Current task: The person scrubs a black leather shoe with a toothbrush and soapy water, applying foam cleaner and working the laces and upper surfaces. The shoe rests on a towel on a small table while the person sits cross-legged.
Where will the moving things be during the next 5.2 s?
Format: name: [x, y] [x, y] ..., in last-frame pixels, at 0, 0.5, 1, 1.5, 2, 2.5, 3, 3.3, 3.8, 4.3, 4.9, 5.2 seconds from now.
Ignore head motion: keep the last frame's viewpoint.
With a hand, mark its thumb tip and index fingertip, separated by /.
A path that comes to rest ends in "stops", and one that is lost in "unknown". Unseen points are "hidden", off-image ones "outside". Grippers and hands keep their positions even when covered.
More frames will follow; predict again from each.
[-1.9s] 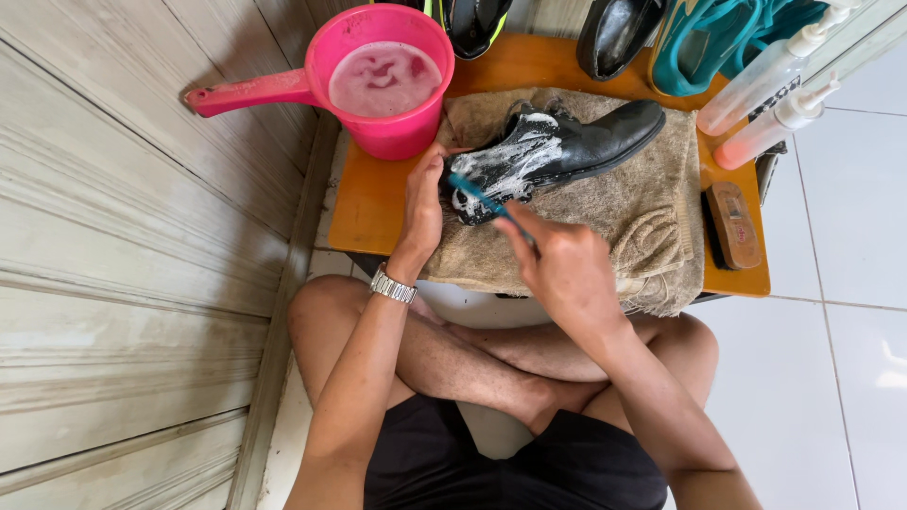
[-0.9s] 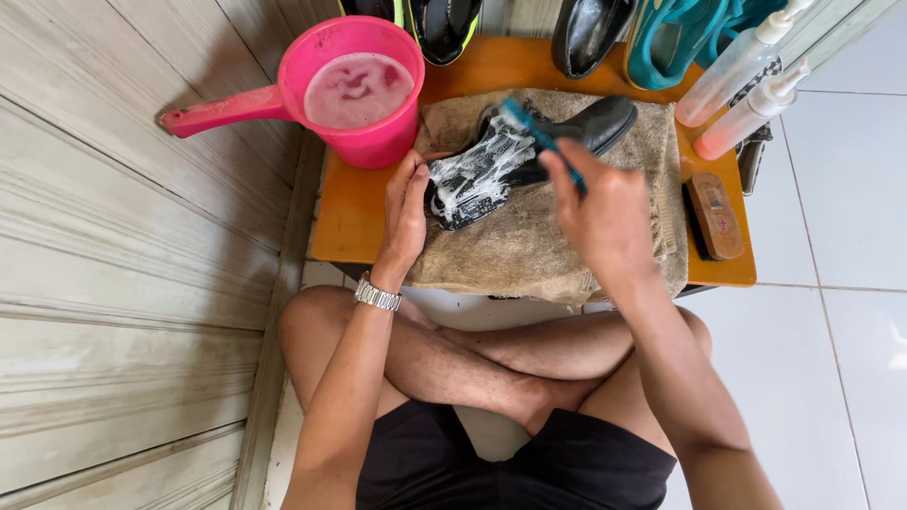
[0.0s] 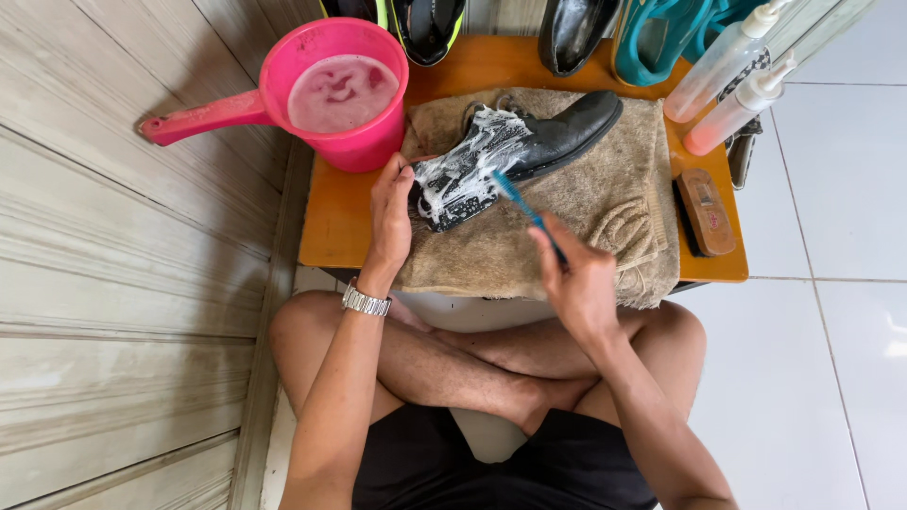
black leather lace-up shoe with foam: [510, 156] [505, 152] [502, 166] [506, 166] [504, 165] [503, 164] [504, 166] [506, 170] [515, 196] [527, 196] [508, 169] [509, 174]
blue toothbrush: [529, 213] [534, 204] [582, 197] [588, 194] [586, 195] [586, 198] [581, 212] [592, 192] [613, 222] [612, 229] [576, 213] [575, 214]
left hand: [408, 172]/[414, 187] [400, 173]/[406, 187] [395, 171]/[401, 185] [400, 172]/[405, 180] [398, 171]/[404, 179] [399, 171]/[403, 181] [398, 170]/[402, 182] [402, 174]/[405, 185] [435, 207]/[436, 206] [553, 212]/[493, 234] [511, 151]/[494, 186] [515, 144]/[492, 173]
right hand: [530, 236]/[533, 221] [537, 223]/[538, 211] [577, 219]/[579, 205] [589, 214]/[594, 198] [583, 216]/[590, 199] [586, 220]/[592, 202] [582, 229]/[587, 215] [602, 209]/[595, 204] [617, 233]/[610, 227] [618, 245]/[604, 238] [578, 233]/[566, 226] [575, 228]/[566, 216]

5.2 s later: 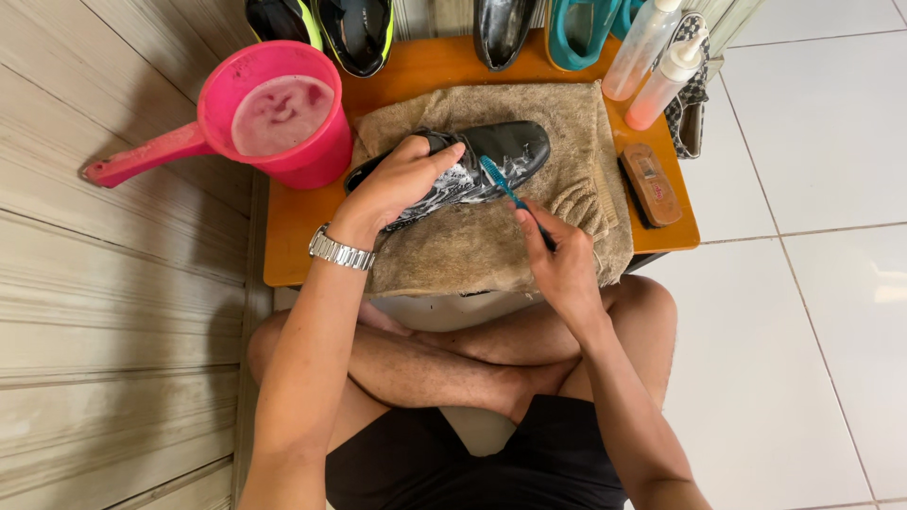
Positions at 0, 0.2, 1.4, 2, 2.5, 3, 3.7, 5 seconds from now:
black leather lace-up shoe with foam: [451, 171] [450, 171] [451, 171] [450, 171] [427, 179] [423, 175] [453, 177] [446, 174]
blue toothbrush: [517, 201] [511, 194] [517, 198] [539, 172] [389, 85] [311, 92] [379, 63] [519, 170]
left hand: [452, 141]/[434, 172] [454, 146]/[439, 181] [453, 155]/[436, 188] [464, 166]/[430, 203] [349, 192]/[353, 160] [358, 185]/[357, 156] [367, 185]/[377, 163] [346, 182]/[367, 166]
right hand: [519, 215]/[510, 205] [512, 212]/[504, 205] [517, 213]/[514, 205] [534, 181]/[535, 178] [394, 99]/[390, 92] [309, 98]/[315, 90] [386, 74]/[399, 88] [522, 180]/[510, 169]

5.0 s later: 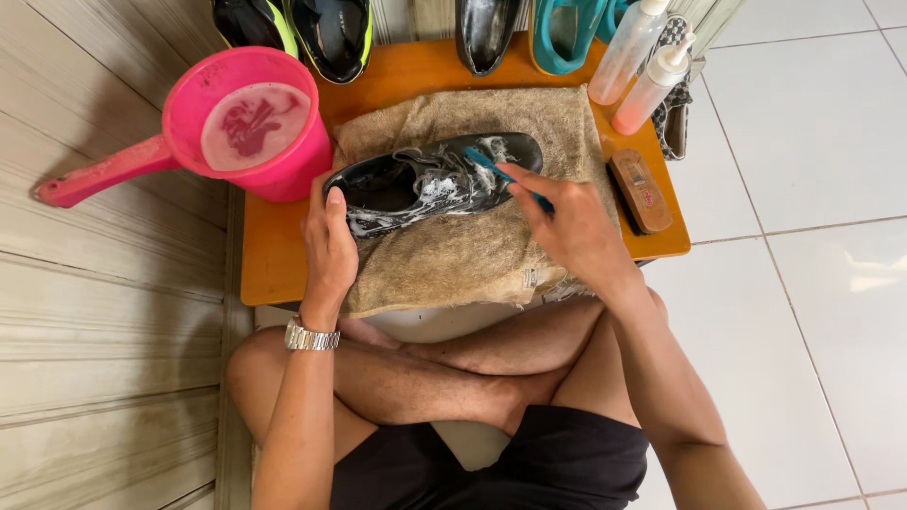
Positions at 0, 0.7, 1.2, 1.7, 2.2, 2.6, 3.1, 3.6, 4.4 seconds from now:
blue toothbrush: [507, 178] [535, 189] [538, 202] [538, 212] [543, 209] [556, 205] [532, 219] [507, 223] [508, 215]
left hand: [327, 194]/[349, 176] [330, 194]/[347, 178] [330, 193]/[347, 180] [332, 193]/[348, 179] [332, 196]/[346, 182] [331, 193]/[347, 180] [332, 193]/[346, 180] [332, 190]/[349, 179] [343, 202]/[316, 157]
right hand: [512, 190]/[498, 178] [538, 206]/[523, 191] [545, 215]/[530, 195] [546, 225]/[532, 201] [549, 222]/[536, 202] [563, 227]/[553, 207] [540, 240]/[527, 220] [511, 242]/[495, 220] [511, 235]/[503, 206]

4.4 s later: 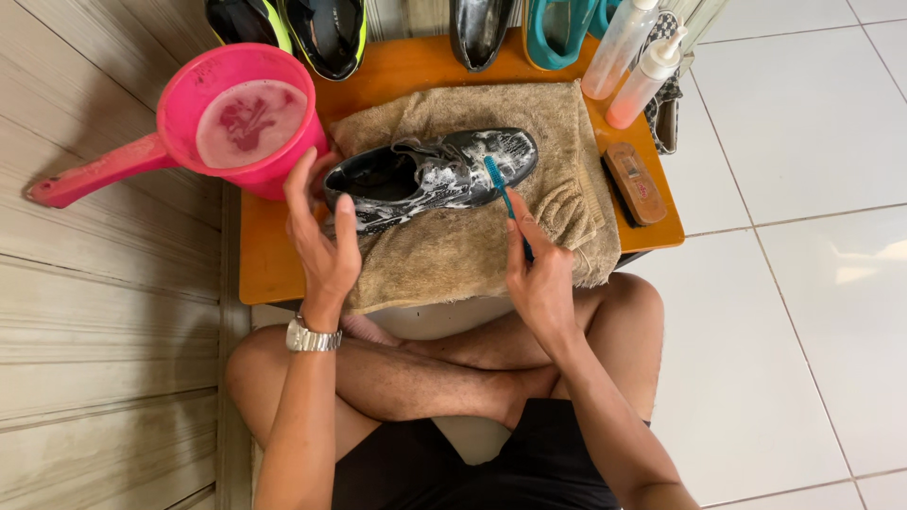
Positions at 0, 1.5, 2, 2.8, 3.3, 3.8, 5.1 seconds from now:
blue toothbrush: [509, 207] [490, 182] [491, 192] [547, 156] [560, 153] [542, 157] [521, 202]
left hand: [344, 196]/[316, 151] [326, 192]/[334, 171] [321, 189]/[330, 172] [333, 195]/[338, 174] [332, 191]/[336, 175] [326, 189]/[332, 175] [324, 187]/[331, 178]
right hand: [511, 227]/[503, 198] [496, 209]/[483, 175] [502, 217]/[490, 181] [550, 175]/[533, 148] [570, 171]/[554, 149] [556, 172]/[536, 151] [525, 221]/[508, 190]

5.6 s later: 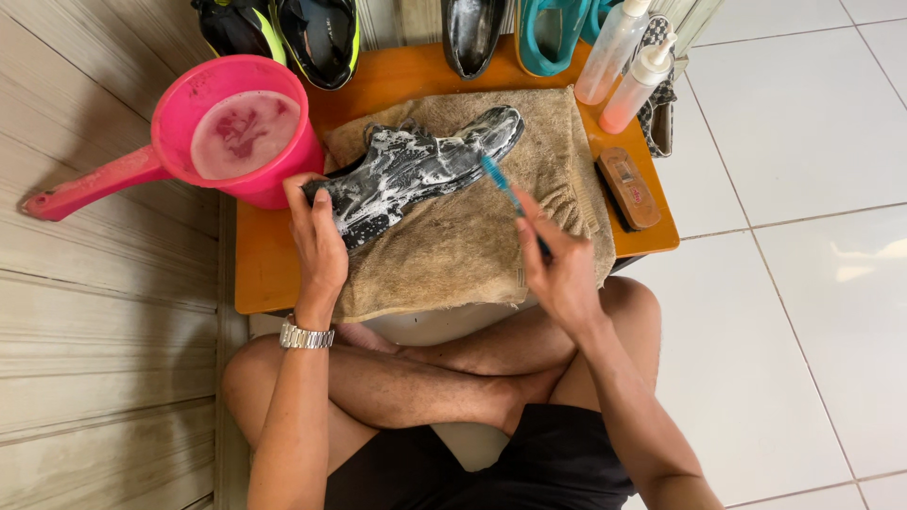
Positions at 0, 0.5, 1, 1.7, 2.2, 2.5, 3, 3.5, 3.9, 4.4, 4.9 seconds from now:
blue toothbrush: [513, 200] [510, 205] [494, 199] [538, 171] [514, 210] [534, 173] [514, 178] [508, 173] [538, 151] [529, 169] [501, 181]
right hand: [520, 226]/[509, 195] [515, 226]/[506, 191] [503, 218]/[485, 187] [542, 202]/[537, 173] [519, 243]/[513, 211] [534, 203]/[533, 168] [513, 205]/[503, 170] [515, 195]/[501, 172] [541, 176]/[532, 149] [533, 195]/[523, 163] [506, 207]/[496, 172]

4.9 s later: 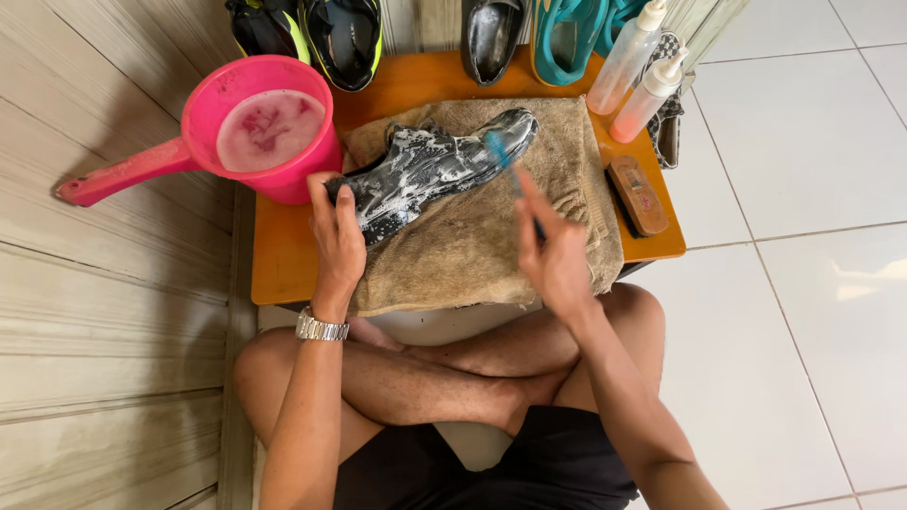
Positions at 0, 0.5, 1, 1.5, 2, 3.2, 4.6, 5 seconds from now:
black leather lace-up shoe with foam: [429, 169] [430, 169] [430, 169] [432, 168] [433, 168] [443, 196] stops
blue toothbrush: [516, 183] [503, 190] [458, 214] [479, 221] [479, 220] [537, 178] [575, 177] [569, 176]
left hand: [340, 190]/[346, 185] [340, 192]/[347, 186] [339, 191]/[345, 184] [339, 191]/[346, 187] [338, 190]/[345, 186] [366, 217]/[361, 205] [361, 214]/[356, 202] [359, 211]/[356, 199]
right hand: [520, 208]/[512, 174] [506, 213]/[493, 194] [466, 236]/[454, 205] [492, 245]/[480, 212] [491, 243]/[485, 213] [548, 192]/[529, 184] [580, 192]/[569, 171] [578, 185]/[563, 187]

